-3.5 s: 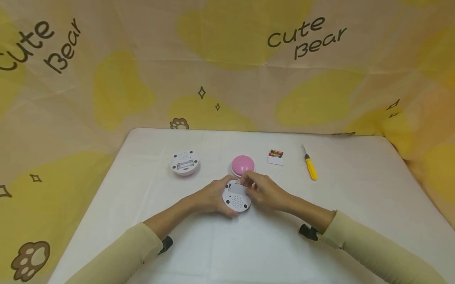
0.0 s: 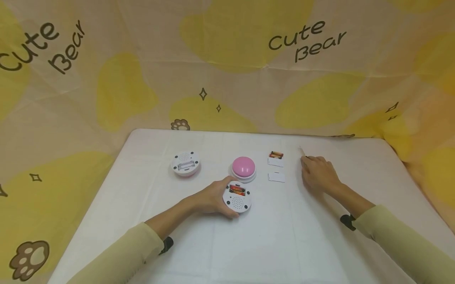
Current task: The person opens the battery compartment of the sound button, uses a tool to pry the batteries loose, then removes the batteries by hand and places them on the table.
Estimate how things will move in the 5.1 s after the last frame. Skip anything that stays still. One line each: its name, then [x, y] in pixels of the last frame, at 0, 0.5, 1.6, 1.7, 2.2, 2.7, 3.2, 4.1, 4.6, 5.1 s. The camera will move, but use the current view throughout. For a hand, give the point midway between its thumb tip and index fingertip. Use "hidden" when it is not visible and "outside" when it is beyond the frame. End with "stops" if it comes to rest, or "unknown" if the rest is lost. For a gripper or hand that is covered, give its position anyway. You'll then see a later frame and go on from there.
yellow-handled screwdriver: [304, 155] [304, 156] [296, 162] [293, 161] [275, 181] [272, 189] [269, 190] stops
right hand: [300, 163] [301, 163] [285, 160] [283, 162] [270, 180] [268, 190] [265, 191] [259, 190] stops

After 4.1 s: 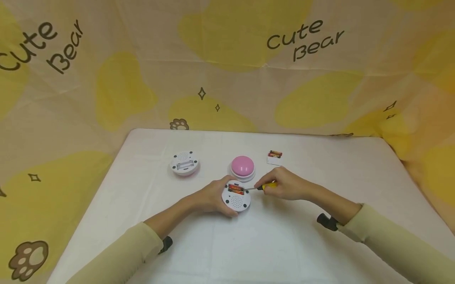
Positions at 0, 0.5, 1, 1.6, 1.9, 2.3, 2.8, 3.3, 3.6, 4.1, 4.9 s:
right hand: [257, 189] [257, 188] [257, 189] [258, 190] [259, 189] [260, 188] [260, 189] [261, 189] [263, 188] [263, 189] [267, 190]

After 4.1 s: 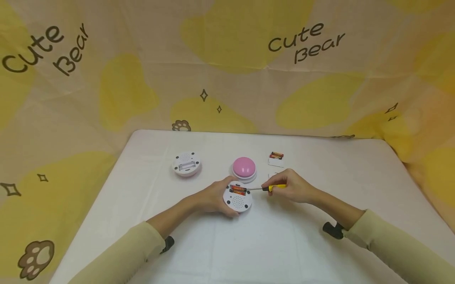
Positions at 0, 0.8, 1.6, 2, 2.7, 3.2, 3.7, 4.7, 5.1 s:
yellow-handled screwdriver: [268, 189] [272, 190] [274, 189] [274, 189] [274, 189] [270, 195] [266, 201] stops
red and black battery: [238, 192] [239, 193] [236, 194] [231, 194] [232, 196] [234, 198] [235, 200] [241, 203] [242, 205]
red and black battery: [239, 189] [240, 189] [235, 191] [229, 192] [229, 196] [230, 201] [232, 204] [240, 206] [242, 208]
left hand: [237, 198] [237, 194] [237, 197] [228, 198] [230, 197] [230, 196] [232, 197] [241, 200] [243, 204]
right hand: [264, 190] [269, 191] [270, 191] [270, 191] [270, 192] [267, 195] [261, 202] stops

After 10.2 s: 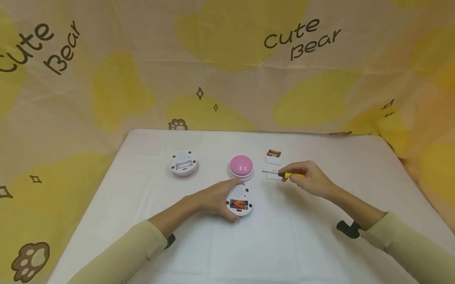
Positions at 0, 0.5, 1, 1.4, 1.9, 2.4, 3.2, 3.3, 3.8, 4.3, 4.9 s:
yellow-handled screwdriver: [284, 174] [293, 161] [303, 155] [306, 158] [304, 161] stops
right hand: [282, 175] [293, 161] [302, 156] [303, 159] [300, 164] [300, 162] [266, 174] [261, 178] [249, 191] [242, 200] [241, 201]

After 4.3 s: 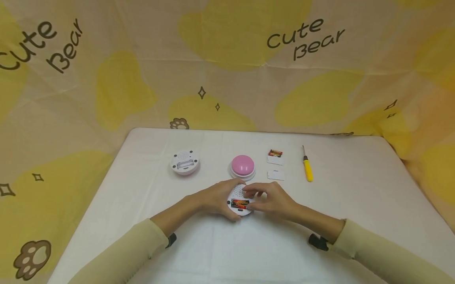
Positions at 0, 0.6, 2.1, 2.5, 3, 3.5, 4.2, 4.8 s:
red and black battery: [240, 202] [240, 202] [266, 170] [272, 166] stops
right hand: [243, 200] [242, 201] [269, 170] [275, 166] [276, 165] [275, 167] [253, 181] [236, 203]

